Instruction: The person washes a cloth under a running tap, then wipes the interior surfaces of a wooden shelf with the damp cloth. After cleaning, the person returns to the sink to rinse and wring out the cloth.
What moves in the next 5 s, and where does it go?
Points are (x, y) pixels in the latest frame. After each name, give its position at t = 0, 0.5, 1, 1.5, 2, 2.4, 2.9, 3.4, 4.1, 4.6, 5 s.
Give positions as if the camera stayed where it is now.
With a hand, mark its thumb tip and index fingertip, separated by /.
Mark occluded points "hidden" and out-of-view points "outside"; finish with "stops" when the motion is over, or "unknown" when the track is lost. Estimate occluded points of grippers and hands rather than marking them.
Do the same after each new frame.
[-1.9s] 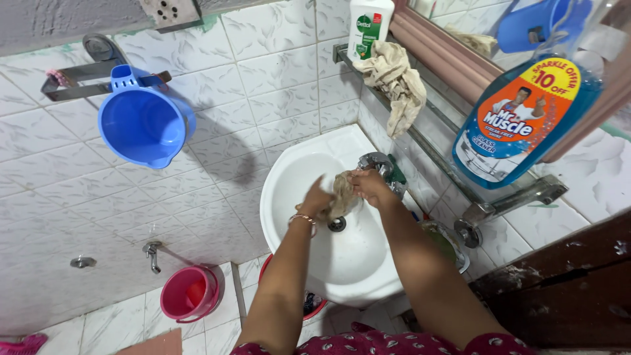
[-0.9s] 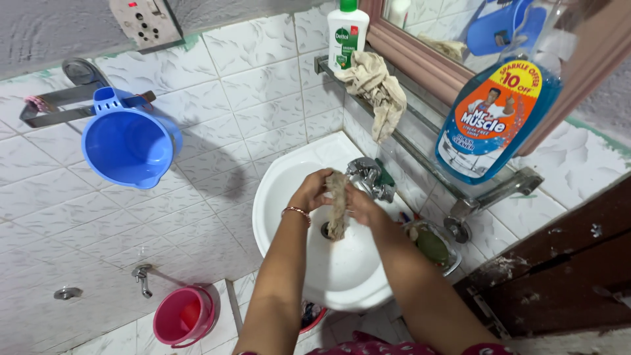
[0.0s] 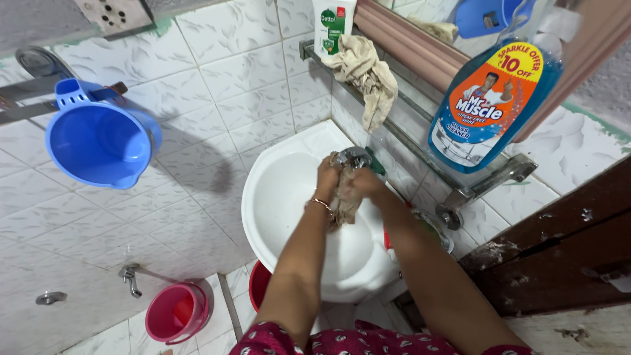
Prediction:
wet beige cloth: (346, 197) (329, 192) (321, 201) (340, 190) (334, 190) (332, 195) (347, 183) (351, 210) (355, 215) (327, 224) (309, 222)
chrome tap knob: (378, 184) (378, 184) (378, 184) (378, 184) (378, 184) (378, 184) (383, 185) (388, 186) (388, 191) stops
left hand: (339, 163)/(340, 156) (314, 163)/(310, 164) (321, 173)/(323, 162) (325, 175)/(336, 182) (332, 173)/(337, 178) (331, 168)/(339, 180) (338, 169)/(340, 169) (346, 199)/(348, 197) (331, 197)/(346, 194) (305, 200)/(320, 197) (291, 201)/(307, 198)
right hand: (353, 178)/(350, 179) (354, 177)/(359, 171) (327, 186)/(327, 178) (348, 173)/(344, 175) (337, 173)/(337, 173) (332, 165)/(335, 179) (372, 186)/(373, 182) (386, 195)/(389, 188) (370, 215)/(369, 203) (320, 206)/(317, 199) (308, 210)/(302, 202)

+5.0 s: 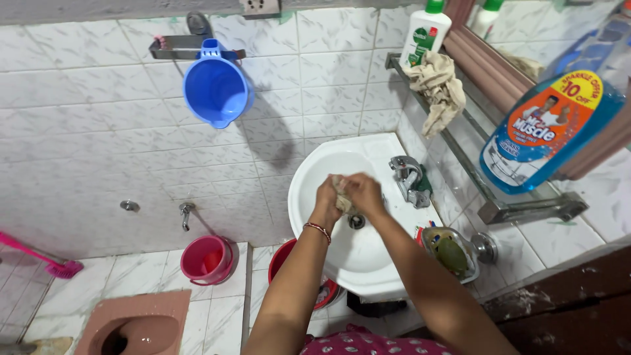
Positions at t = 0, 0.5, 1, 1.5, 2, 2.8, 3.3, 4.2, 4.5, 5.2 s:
wet beige cloth: (342, 195) (343, 195) (335, 190) (337, 193) (349, 198) (352, 210) (337, 219) (340, 223) (332, 216) (332, 214)
left hand: (332, 175)/(347, 176) (331, 177)/(344, 177) (329, 178)/(341, 178) (331, 173)/(343, 176) (337, 174)/(348, 177) (339, 200)/(334, 203) (329, 213)/(338, 209) (332, 214)/(344, 207) (327, 210)/(336, 204) (328, 212)/(337, 204)
right hand: (344, 182)/(341, 174) (342, 182)/(341, 175) (335, 185)/(334, 180) (338, 177)/(336, 172) (341, 179)/(340, 175) (354, 210)/(358, 202) (347, 219)/(341, 209) (346, 212)/(342, 205) (338, 215)/(336, 210) (341, 210)/(340, 207)

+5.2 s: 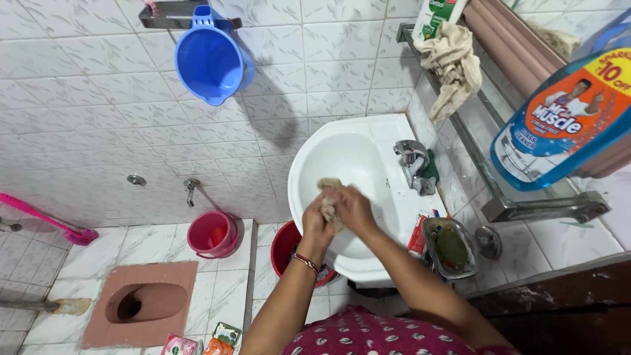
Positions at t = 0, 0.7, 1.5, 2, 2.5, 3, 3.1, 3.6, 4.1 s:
wet beige cloth: (329, 200) (341, 214) (343, 211) (347, 220) (345, 219) (352, 220) (347, 219) (347, 229) (343, 203)
left hand: (324, 198)/(335, 190) (328, 202)/(340, 190) (327, 192)/(340, 194) (337, 195)/(349, 197) (340, 196)/(351, 200) (339, 197)/(352, 198) (337, 194)/(348, 197) (336, 200)/(348, 199) (326, 190)/(336, 190)
right hand: (339, 196)/(338, 193) (355, 200)/(354, 198) (345, 199)/(344, 191) (344, 201)/(341, 196) (346, 202)/(343, 199) (344, 203)/(342, 198) (342, 203)/(341, 198) (341, 203)/(338, 197) (364, 204)/(362, 203)

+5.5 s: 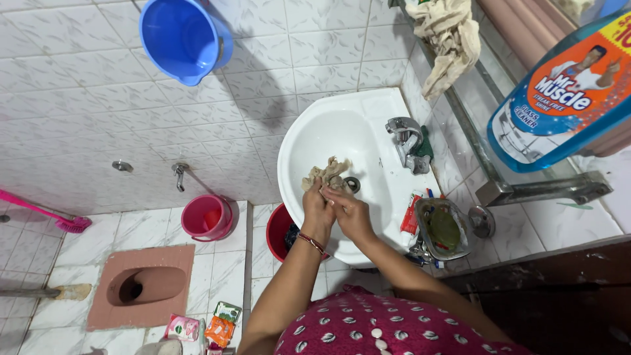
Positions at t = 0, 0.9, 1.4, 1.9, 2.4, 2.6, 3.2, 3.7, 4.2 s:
wet beige cloth: (330, 177) (340, 184) (333, 188) (336, 187) (334, 179) (346, 185) (325, 187) (329, 176) (335, 176)
left hand: (322, 180)/(330, 175) (327, 179)/(339, 174) (323, 173)/(340, 177) (333, 179)/(335, 185) (290, 175)/(295, 171) (319, 190)/(318, 184) (309, 174)/(306, 158) (324, 178)/(337, 169) (327, 176)/(339, 169)
right hand: (336, 194)/(329, 184) (350, 181)/(347, 173) (341, 184)/(340, 178) (345, 181)/(344, 182) (382, 161)/(376, 161) (371, 154)/(365, 151) (351, 186)/(346, 184) (336, 175)/(333, 164) (341, 176)/(337, 167)

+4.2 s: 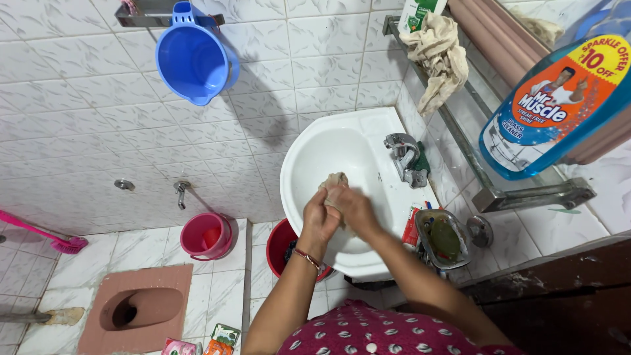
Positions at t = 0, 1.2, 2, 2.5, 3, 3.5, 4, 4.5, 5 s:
wet beige cloth: (334, 189) (340, 201) (336, 200) (324, 191) (336, 197) (332, 203) stops
left hand: (326, 190)/(338, 182) (322, 189)/(335, 184) (320, 185)/(333, 180) (310, 179)/(324, 181) (335, 178)/(338, 183) (320, 181)/(323, 183) (324, 197)/(334, 189) (325, 195)/(336, 193) (333, 202)/(339, 192)

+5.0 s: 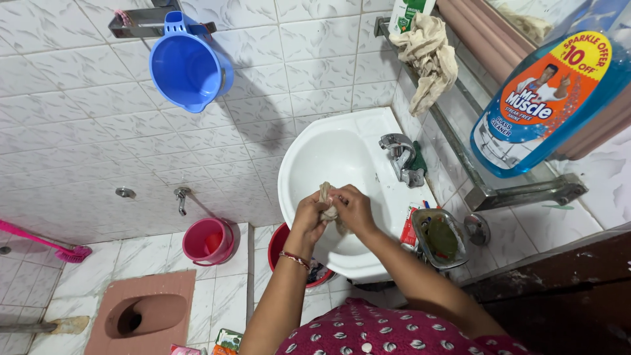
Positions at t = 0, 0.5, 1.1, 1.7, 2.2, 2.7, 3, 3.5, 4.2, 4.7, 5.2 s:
wet beige cloth: (329, 204) (335, 197) (333, 204) (324, 195) (333, 203) (326, 200) (334, 201) (322, 188) (341, 186) (332, 183) (326, 183)
left hand: (331, 202)/(337, 192) (333, 198)/(342, 187) (330, 185)/(335, 178) (325, 190)/(331, 179) (315, 183)/(336, 185) (315, 176)/(333, 177) (328, 178)/(340, 180) (310, 162)/(323, 170) (326, 167)/(312, 159) (319, 176)/(325, 162) (317, 175)/(319, 165)
right hand: (334, 195)/(332, 190) (346, 184)/(346, 182) (341, 185)/(339, 182) (334, 195)/(333, 189) (342, 179)/(342, 177) (327, 180)/(327, 176) (348, 170)/(348, 168) (326, 186)/(324, 173) (350, 170)/(340, 173) (346, 176)/(340, 166) (337, 187)/(333, 176)

